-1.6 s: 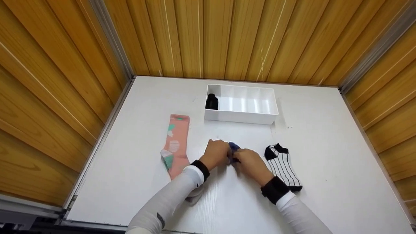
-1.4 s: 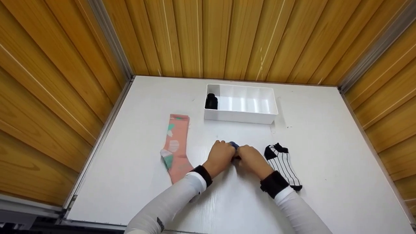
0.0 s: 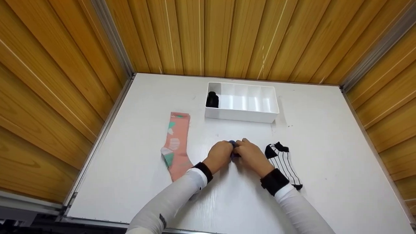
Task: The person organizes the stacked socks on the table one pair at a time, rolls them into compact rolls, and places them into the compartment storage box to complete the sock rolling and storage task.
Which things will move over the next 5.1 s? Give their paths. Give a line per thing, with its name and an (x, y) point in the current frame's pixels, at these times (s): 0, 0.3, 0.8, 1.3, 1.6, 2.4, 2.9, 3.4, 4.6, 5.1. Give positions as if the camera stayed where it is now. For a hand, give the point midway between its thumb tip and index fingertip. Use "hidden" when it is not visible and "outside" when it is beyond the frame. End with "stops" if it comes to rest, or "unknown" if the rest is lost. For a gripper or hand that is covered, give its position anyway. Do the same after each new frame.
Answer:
left hand: (233, 155) (235, 153) (232, 154) (232, 151) (233, 152) (231, 150) (234, 149) stops
right hand: (237, 158) (238, 158) (240, 157) (238, 156) (239, 156) (237, 156) (237, 154) (239, 154) (238, 150) (235, 148)

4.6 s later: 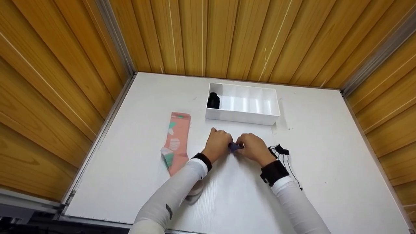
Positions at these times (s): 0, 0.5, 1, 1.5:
left hand: (231, 148) (233, 148) (231, 144) (223, 116)

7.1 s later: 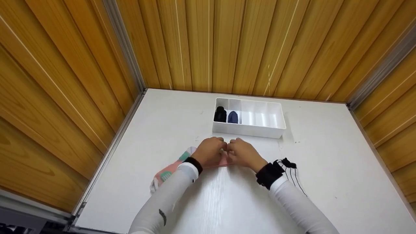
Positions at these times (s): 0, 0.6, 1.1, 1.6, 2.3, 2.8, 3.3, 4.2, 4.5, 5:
pink patterned sock pair: hidden (197, 155) (213, 149) (215, 150) (236, 168) stops

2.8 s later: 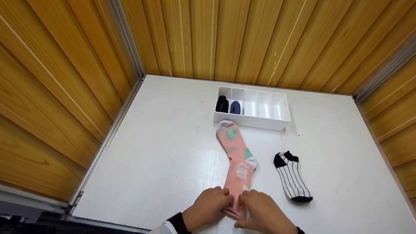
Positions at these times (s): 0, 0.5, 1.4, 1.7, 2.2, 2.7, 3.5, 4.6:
left hand: (231, 209) (231, 207) (233, 203) (234, 201) (233, 203) (235, 202) (235, 199) (236, 195)
right hand: (242, 216) (242, 215) (242, 211) (241, 211) (242, 209) (240, 210) (243, 203) (244, 200)

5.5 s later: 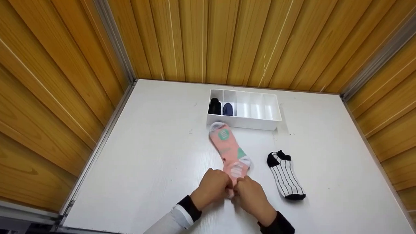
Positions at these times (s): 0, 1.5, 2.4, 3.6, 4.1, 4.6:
left hand: (233, 193) (231, 186) (232, 187) (234, 181) stops
right hand: (241, 199) (241, 194) (241, 192) (242, 186) stops

